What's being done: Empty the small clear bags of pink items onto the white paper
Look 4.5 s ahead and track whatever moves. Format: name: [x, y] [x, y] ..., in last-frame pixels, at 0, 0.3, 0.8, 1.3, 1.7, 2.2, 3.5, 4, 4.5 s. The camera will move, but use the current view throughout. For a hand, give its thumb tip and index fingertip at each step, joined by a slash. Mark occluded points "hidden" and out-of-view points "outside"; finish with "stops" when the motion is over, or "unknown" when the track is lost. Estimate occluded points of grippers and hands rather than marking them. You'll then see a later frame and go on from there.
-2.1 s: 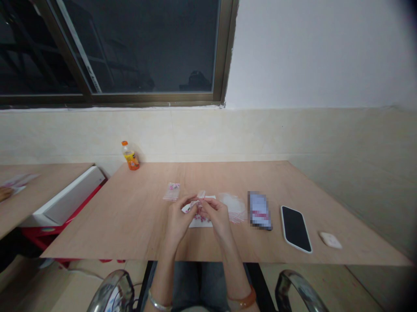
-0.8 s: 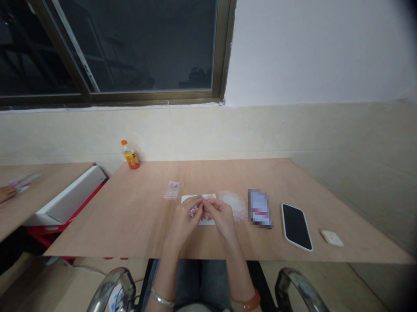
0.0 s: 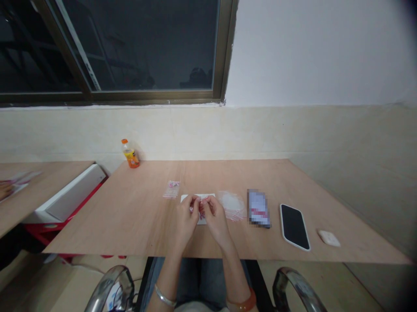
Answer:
small clear zip bag: [201, 206] [203, 206] [200, 207] [199, 205] [201, 198] [203, 205] hidden [230, 201] [230, 201]
left hand: [200, 200]/[203, 205] [202, 200]/[206, 203] [201, 200]/[204, 204] [194, 200]/[195, 198] [196, 206]/[200, 198] [198, 212]/[209, 206] [179, 202]/[178, 206] [196, 194]/[196, 200] [206, 195]/[205, 203]

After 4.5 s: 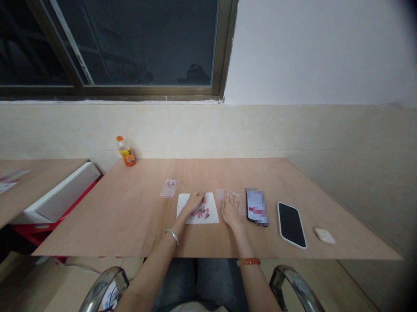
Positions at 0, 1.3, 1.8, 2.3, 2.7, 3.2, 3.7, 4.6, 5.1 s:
small clear zip bag: [169, 189] [169, 189] [169, 190] [173, 196] [204, 197] [207, 202] [203, 207] stops
left hand: [204, 194]/[203, 203] [182, 187]/[183, 187] [168, 195]/[163, 194] [183, 194]/[184, 195] [206, 199]/[207, 193] [205, 205]/[208, 195] [204, 202]/[205, 204] [203, 204]/[204, 206] [198, 202]/[201, 204]
right hand: [224, 201]/[226, 192] [221, 203]/[223, 195] [226, 199]/[226, 192] [195, 204]/[193, 199] [203, 200]/[201, 193] [207, 199]/[206, 202] [205, 200]/[203, 203] [203, 200]/[202, 207] [201, 201]/[199, 208]

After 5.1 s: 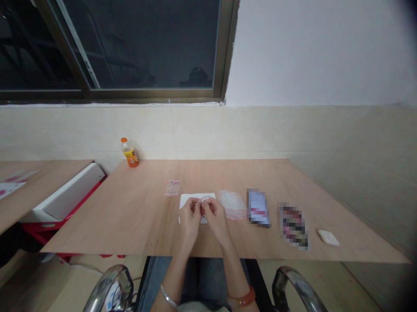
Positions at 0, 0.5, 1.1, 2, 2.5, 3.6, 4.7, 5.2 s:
small clear zip bag: [203, 205] [204, 205] [207, 206] [200, 205] [206, 198] [224, 199] [230, 201] hidden
right hand: [203, 201]/[201, 207] [205, 201]/[201, 207] [210, 198]/[208, 207] [204, 203]/[202, 212] [211, 196]/[206, 195] [212, 198]/[231, 189] [224, 200]/[230, 194] [224, 200]/[230, 194]

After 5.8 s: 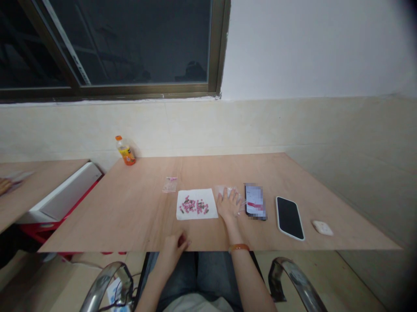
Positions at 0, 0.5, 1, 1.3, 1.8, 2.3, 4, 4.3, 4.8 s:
small clear zip bag: [170, 185] [170, 185] [170, 185] [170, 185] [170, 185] [170, 185] [172, 181] [186, 191] [194, 197]
left hand: [188, 242]/[186, 245] [184, 248]/[187, 250] [189, 207]/[189, 208] [189, 200]/[189, 200] [171, 190]/[163, 190] [169, 190]/[162, 192] [175, 182]/[170, 184] [188, 193]/[181, 188] [193, 191]/[199, 204]

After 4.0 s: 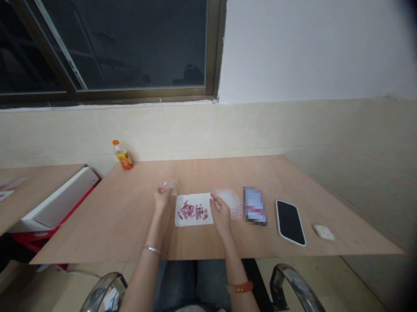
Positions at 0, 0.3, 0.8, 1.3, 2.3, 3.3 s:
small clear zip bag: [169, 186] [183, 198] [191, 205] [195, 208] [191, 208] [195, 208]
left hand: [173, 187]/[168, 189] [186, 199]/[178, 193] [190, 198]/[197, 211] [195, 203]/[197, 199] [192, 201]/[195, 208] [193, 201]/[191, 201]
right hand: [211, 200]/[209, 195] [185, 209]/[187, 202] [196, 201]/[191, 201] [198, 204]/[195, 205] [192, 204]/[190, 211] [195, 209]/[193, 217]

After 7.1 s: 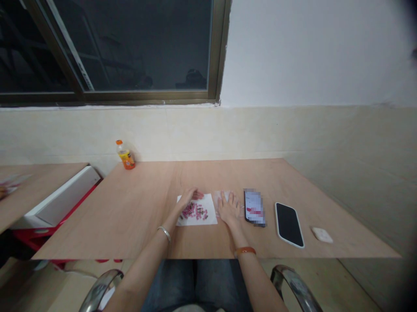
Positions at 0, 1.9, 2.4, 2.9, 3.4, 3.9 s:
stack of empty clear bags: [228, 205] [228, 200] [227, 202] [226, 204] [211, 204] [214, 231]

